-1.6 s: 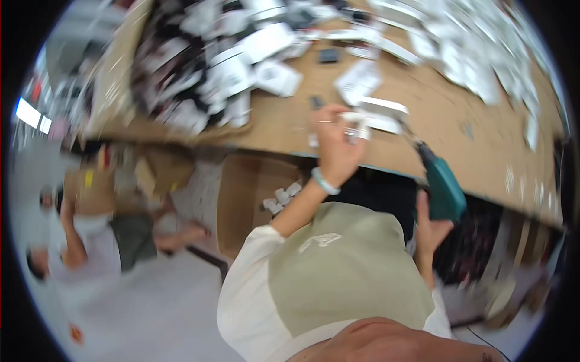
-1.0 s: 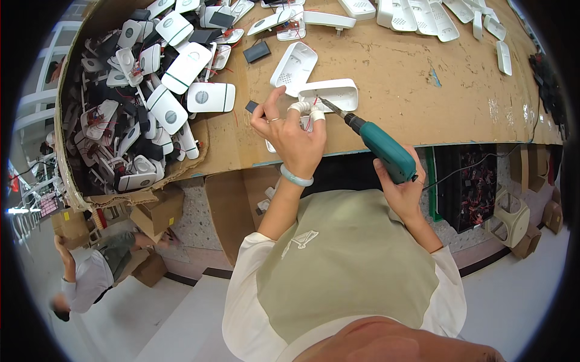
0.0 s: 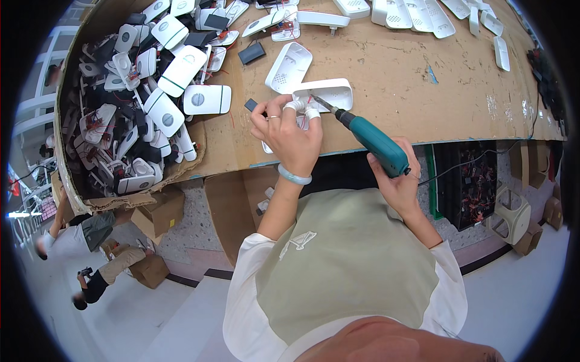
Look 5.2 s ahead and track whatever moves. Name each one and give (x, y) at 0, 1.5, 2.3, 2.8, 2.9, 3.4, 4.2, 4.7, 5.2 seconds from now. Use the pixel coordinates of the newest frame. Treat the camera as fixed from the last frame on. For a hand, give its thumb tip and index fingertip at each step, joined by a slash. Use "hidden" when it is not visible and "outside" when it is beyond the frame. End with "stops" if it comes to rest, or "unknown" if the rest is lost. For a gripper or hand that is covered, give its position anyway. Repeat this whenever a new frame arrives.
green soldering gun: (375, 143) (389, 147) (375, 142) (372, 143) (372, 143) (384, 144) (440, 101) (439, 108) (441, 107)
left hand: (309, 115)/(298, 114) (307, 114)/(300, 107) (307, 114)/(296, 110) (306, 114)/(296, 108) (306, 113)/(297, 107) (310, 111)/(300, 104) (319, 107)/(308, 98) stops
right hand: (372, 156)/(380, 147) (378, 158)/(386, 150) (370, 154)/(378, 145) (369, 155)/(378, 147) (370, 155)/(379, 148) (376, 155)/(385, 145) (419, 128)/(421, 134) (417, 139)/(419, 135) (420, 120)/(421, 126)

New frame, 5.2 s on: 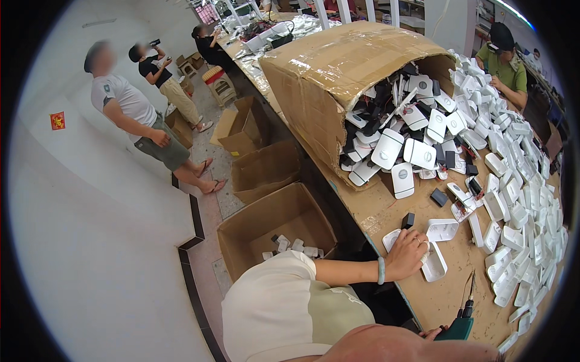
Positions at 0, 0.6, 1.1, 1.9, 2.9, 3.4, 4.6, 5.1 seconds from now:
green soldering gun: (459, 328) (458, 330) (463, 321) (412, 321) (414, 311) (414, 322) (451, 339) (452, 337)
white plastic casing: (434, 262) (433, 262) (432, 264) (427, 263) (428, 263) (427, 262) (316, 233) hidden
left hand: (418, 259)/(423, 249) (419, 258)/(423, 248) (418, 260)/(422, 249) (421, 254)/(420, 248) (420, 255)/(419, 248) (420, 254)/(419, 247) (307, 233)/(307, 230) (334, 246)/(331, 239)
right hand: (444, 322)/(438, 327) (434, 327)/(426, 333) (434, 328)/(434, 330) (403, 320)/(412, 322) (406, 312)/(414, 313) (404, 319)/(413, 320) (437, 332)/(443, 335) (434, 332)/(441, 339)

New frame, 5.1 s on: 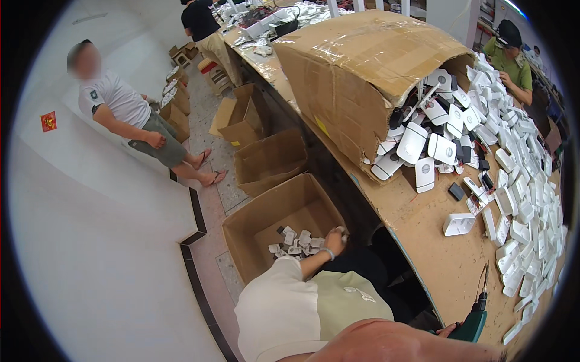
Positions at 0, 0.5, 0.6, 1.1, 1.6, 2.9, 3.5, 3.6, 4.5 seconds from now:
green soldering gun: (470, 326) (478, 327) (477, 326) (469, 338) (463, 337) (461, 333) stops
white perforated plastic casing: (459, 224) (462, 223) (462, 226) (453, 260) (452, 253) stops
white cover plate with wires: (425, 175) (425, 175) (425, 175) (425, 175) (421, 173) (426, 218) (419, 216) (417, 219) (420, 221)
left hand: (345, 238)/(342, 231) (450, 232)/(449, 212) (447, 235)/(450, 222) (438, 249)/(451, 239) (416, 182)/(407, 165) (408, 217)/(407, 213) (410, 202)/(406, 204) (409, 203)/(406, 203) (419, 199)/(420, 199)

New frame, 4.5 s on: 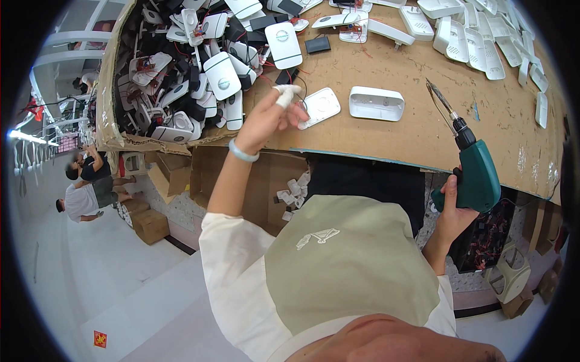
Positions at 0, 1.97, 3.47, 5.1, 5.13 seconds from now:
green soldering gun: (477, 174) (429, 175) (460, 187) (427, 183) (427, 181)
white perforated plastic casing: (376, 103) (384, 93) (388, 69) (378, 97) (378, 97)
white cover plate with wires: (318, 108) hidden (341, 68) hidden hidden
black battery block: (285, 78) (326, 117) (306, 89) (324, 99) (324, 99)
left hand: (290, 96)/(297, 91) (380, 113)/(375, 107) (370, 91)/(368, 83) (374, 113)/(368, 107) (374, 113)/(369, 107)
right hand: (451, 174)/(464, 166) (419, 180)/(431, 177) (436, 186)/(450, 180) (414, 186)/(426, 182) (414, 185)/(425, 181)

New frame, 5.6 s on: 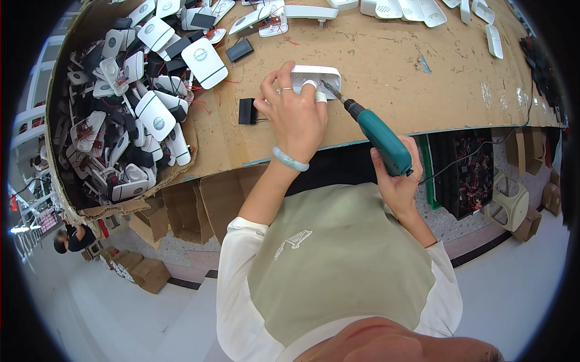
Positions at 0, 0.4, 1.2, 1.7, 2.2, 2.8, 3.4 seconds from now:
green soldering gun: (382, 140) (377, 143) (400, 155) (420, 159) (408, 161) (395, 151) (388, 142)
white cover plate with wires: hidden hidden hidden (296, 115) (292, 114) (272, 104) (272, 104)
left hand: (317, 100)/(310, 93) (318, 100)/(311, 92) (317, 99)/(311, 92) (302, 108)/(280, 92) (295, 117)/(295, 107) (309, 95)/(310, 87) (320, 83)/(317, 76)
right hand: (375, 150)/(387, 143) (376, 155)/(384, 144) (385, 163)/(395, 154) (395, 165)/(405, 156) (389, 166)/(398, 158) (382, 158)/(394, 150) (380, 150)/(393, 141)

